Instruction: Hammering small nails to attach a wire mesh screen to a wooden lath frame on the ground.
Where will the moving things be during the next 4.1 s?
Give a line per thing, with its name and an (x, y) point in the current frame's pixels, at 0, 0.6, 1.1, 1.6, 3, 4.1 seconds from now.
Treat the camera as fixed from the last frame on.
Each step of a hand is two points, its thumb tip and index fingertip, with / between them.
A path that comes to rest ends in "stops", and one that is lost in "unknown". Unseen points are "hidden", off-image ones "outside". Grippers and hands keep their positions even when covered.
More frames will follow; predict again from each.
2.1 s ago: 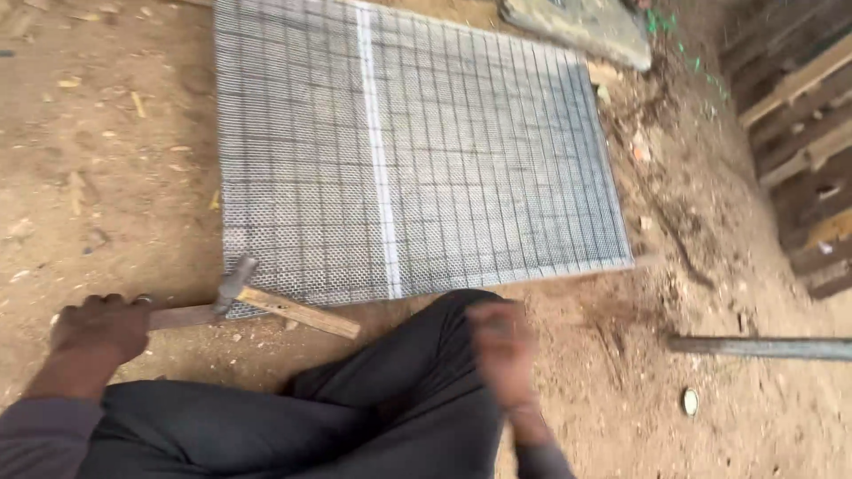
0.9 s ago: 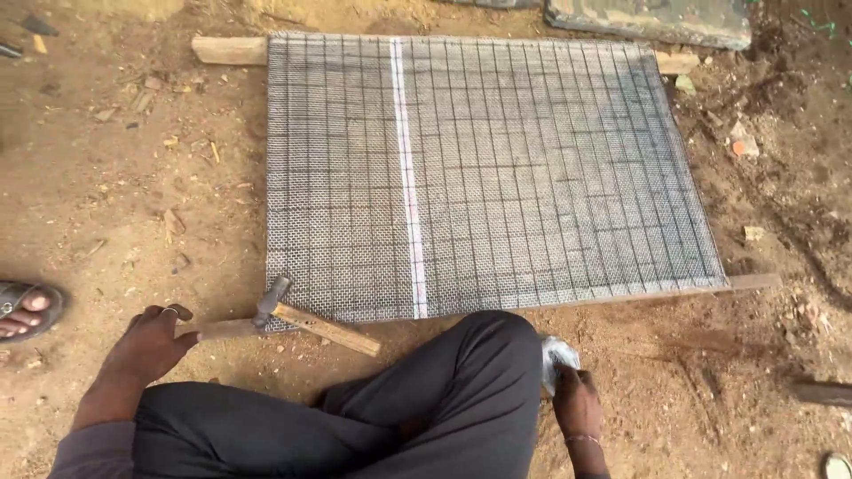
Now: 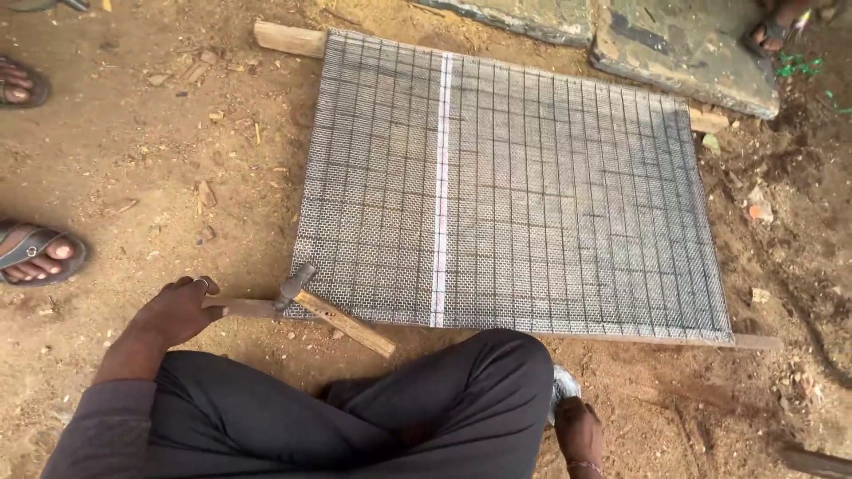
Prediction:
wooden-handled hammer: (333, 315) (333, 315) (333, 315) (333, 315) hidden (431, 291)
left hand: (225, 310)/(213, 291) (231, 314)/(220, 293) (327, 346)/(330, 335) (404, 397)/(404, 387) (326, 133)/(325, 128) (330, 140)/(333, 138)
right hand: (562, 406)/(563, 406) (566, 410)/(575, 411) (585, 400)/(570, 390) (419, 392)/(390, 385) unknown

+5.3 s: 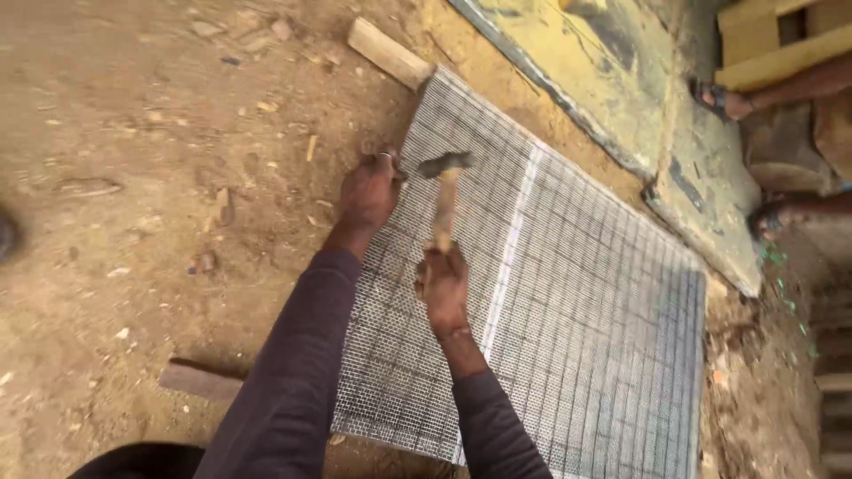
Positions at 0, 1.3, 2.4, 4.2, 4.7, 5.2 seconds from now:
wooden-handled hammer: (443, 213) (425, 220) (429, 231) (444, 364) stops
left hand: (395, 177)/(391, 150) (303, 353)/(292, 326) (305, 353)/(293, 333) (301, 313)/(296, 294) (309, 290)/(307, 266) (309, 353)/(306, 338)

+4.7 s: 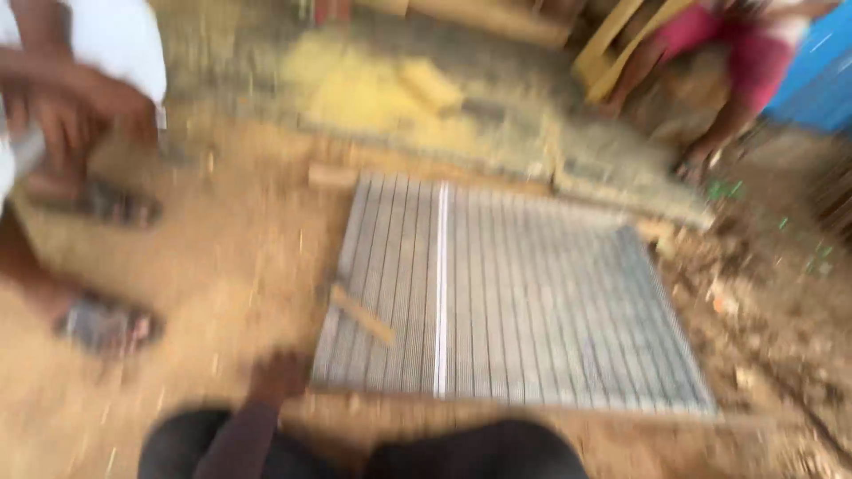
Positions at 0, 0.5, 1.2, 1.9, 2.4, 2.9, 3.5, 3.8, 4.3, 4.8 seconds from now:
wooden-handled hammer: (357, 313) (357, 313) (357, 313) (353, 385) (406, 337) (464, 284) (380, 229) (371, 226) (375, 238) (383, 245)
small metal nail: hidden hidden (406, 374) (339, 331) (354, 233) (363, 232) (363, 240) (365, 241) (356, 238) hidden
left hand: (303, 357)/(301, 345) (306, 395)/(305, 389) (415, 373)/(408, 369) (346, 328)/(346, 320) (355, 234)/(356, 230) (359, 236)/(364, 231) (359, 238)/(349, 210) (351, 243)/(343, 205) (347, 236)/(330, 207) (323, 430)/(320, 396)

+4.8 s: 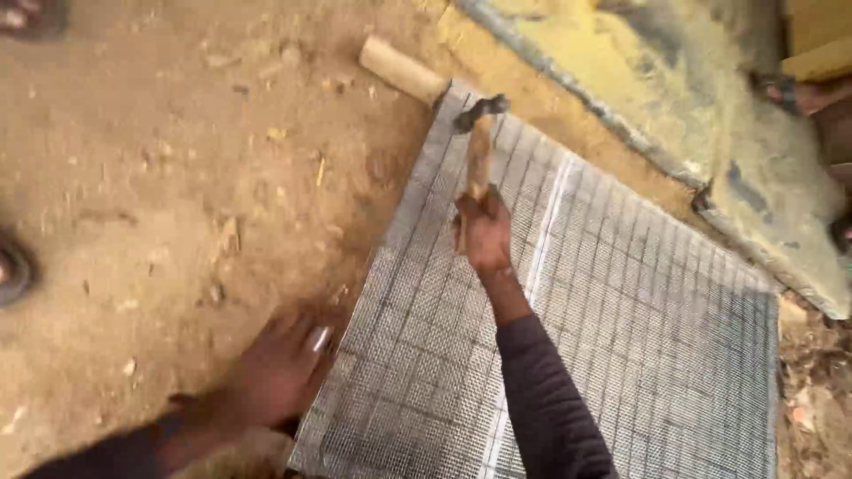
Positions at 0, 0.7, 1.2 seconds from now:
wooden-handled hammer: (478, 160) (539, 131) (523, 91)
left hand: (330, 372)/(333, 325) (288, 396)/(291, 351) (274, 399)/(287, 355)
right hand: (463, 194)/(466, 186) (499, 167)/(505, 163) (496, 127)/(495, 134)

